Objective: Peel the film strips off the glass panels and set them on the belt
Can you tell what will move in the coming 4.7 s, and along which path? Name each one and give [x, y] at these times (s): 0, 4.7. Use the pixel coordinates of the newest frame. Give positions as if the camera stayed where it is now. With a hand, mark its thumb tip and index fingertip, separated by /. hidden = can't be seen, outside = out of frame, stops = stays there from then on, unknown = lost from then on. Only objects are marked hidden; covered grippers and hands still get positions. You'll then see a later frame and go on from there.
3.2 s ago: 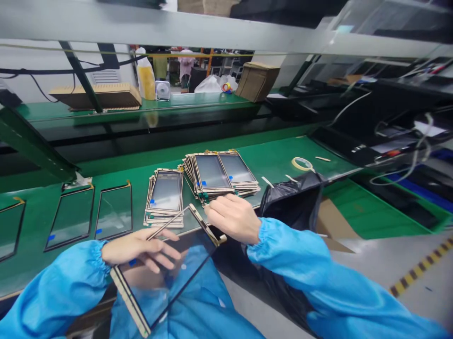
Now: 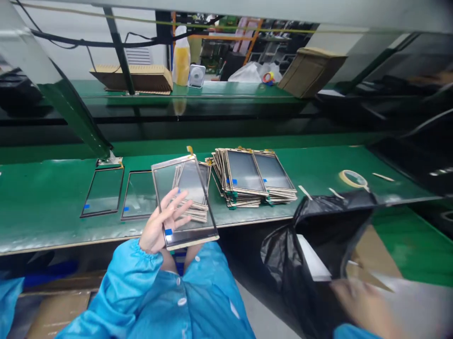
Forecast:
glass panel with dark frame: [184, 202] [26, 210]
left hand: [175, 205]/[177, 189] [266, 265]/[271, 262]

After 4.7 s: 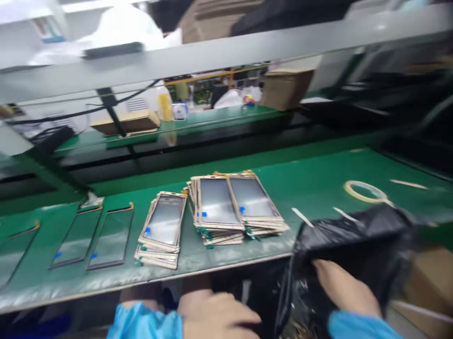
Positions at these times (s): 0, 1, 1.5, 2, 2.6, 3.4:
glass panel with dark frame: [165, 219] [149, 220] [114, 289] [108, 304] [110, 338] [138, 238]
left hand: [242, 337]/[252, 330] [142, 235]/[140, 219] [103, 282]/[125, 270] [102, 287]/[124, 277] [115, 291]/[131, 290] [130, 239]/[138, 222]

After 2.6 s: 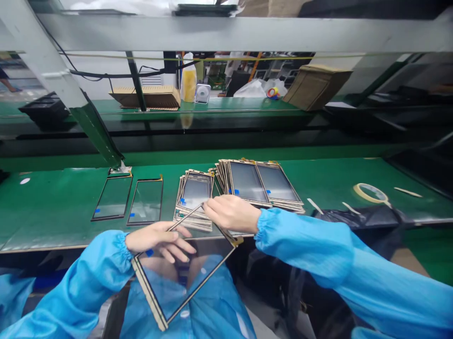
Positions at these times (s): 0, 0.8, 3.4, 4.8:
glass panel with dark frame: [184, 266] [187, 200] [76, 201] [74, 201]
left hand: [184, 234]/[188, 237] [179, 200]/[181, 188] [69, 199]/[64, 193] [185, 198]/[175, 184]

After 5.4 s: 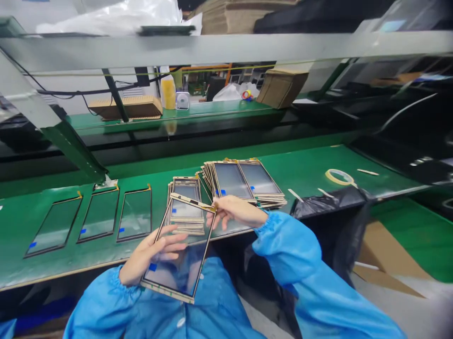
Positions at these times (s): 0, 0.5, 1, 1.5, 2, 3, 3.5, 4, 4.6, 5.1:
glass panel with dark frame: [179, 248] [166, 268] [179, 280] [178, 244] [182, 257] [175, 247] [183, 212] [173, 215] [191, 239] [30, 239]
thin film strip: [204, 254] [182, 284] [197, 301] [253, 236] hidden hidden hidden hidden hidden hidden
left hand: [167, 236]/[176, 227] [166, 252]/[174, 247] [177, 248]/[186, 245] [175, 225]/[181, 219] [180, 242]/[190, 237] [174, 232]/[180, 222] [173, 214]/[172, 198] [171, 236]/[168, 214] [174, 223]/[191, 219] [44, 240]/[41, 232]
right hand: [210, 197]/[209, 216] [192, 215]/[185, 216] [207, 223]/[203, 222] [295, 218]/[290, 223] [299, 250]/[294, 254] [335, 225]/[323, 220] [243, 246]/[236, 243] [200, 236]/[203, 244] unknown

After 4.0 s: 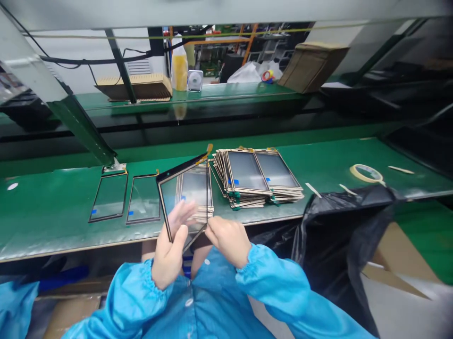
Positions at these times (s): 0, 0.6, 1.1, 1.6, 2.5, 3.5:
glass panel with dark frame: [185, 202] [206, 228] [44, 217] [57, 210] [63, 206] [63, 206]
glass panel with dark frame: [194, 185] [194, 185] [194, 185] [194, 185] [194, 188] [181, 234]
left hand: [184, 223]/[181, 201] [186, 210]/[203, 207] [57, 218]/[55, 210] [51, 199]/[50, 197] unknown

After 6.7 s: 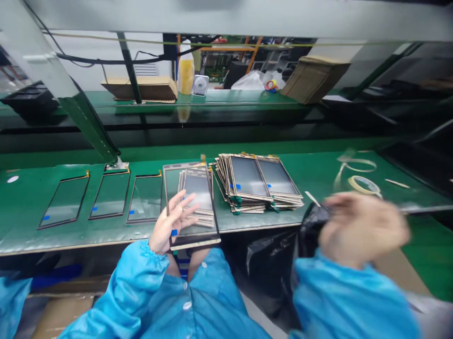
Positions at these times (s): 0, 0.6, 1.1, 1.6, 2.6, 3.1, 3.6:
glass panel with dark frame: [191, 205] [184, 200] [174, 193] [168, 195] [164, 202] [67, 216] [68, 203]
thin film strip: [195, 245] [206, 230] [215, 222] [223, 217] hidden hidden hidden
left hand: [183, 206]/[185, 192] [189, 219]/[187, 198] [183, 209]/[175, 191] [181, 218]/[174, 200] [161, 208]/[161, 188] [52, 220]/[54, 215] [54, 192]/[48, 188]
right hand: [367, 196]/[348, 203] [219, 219]/[215, 226] [224, 222]/[221, 224] [225, 218]/[223, 219] [338, 267]/[337, 285] unknown

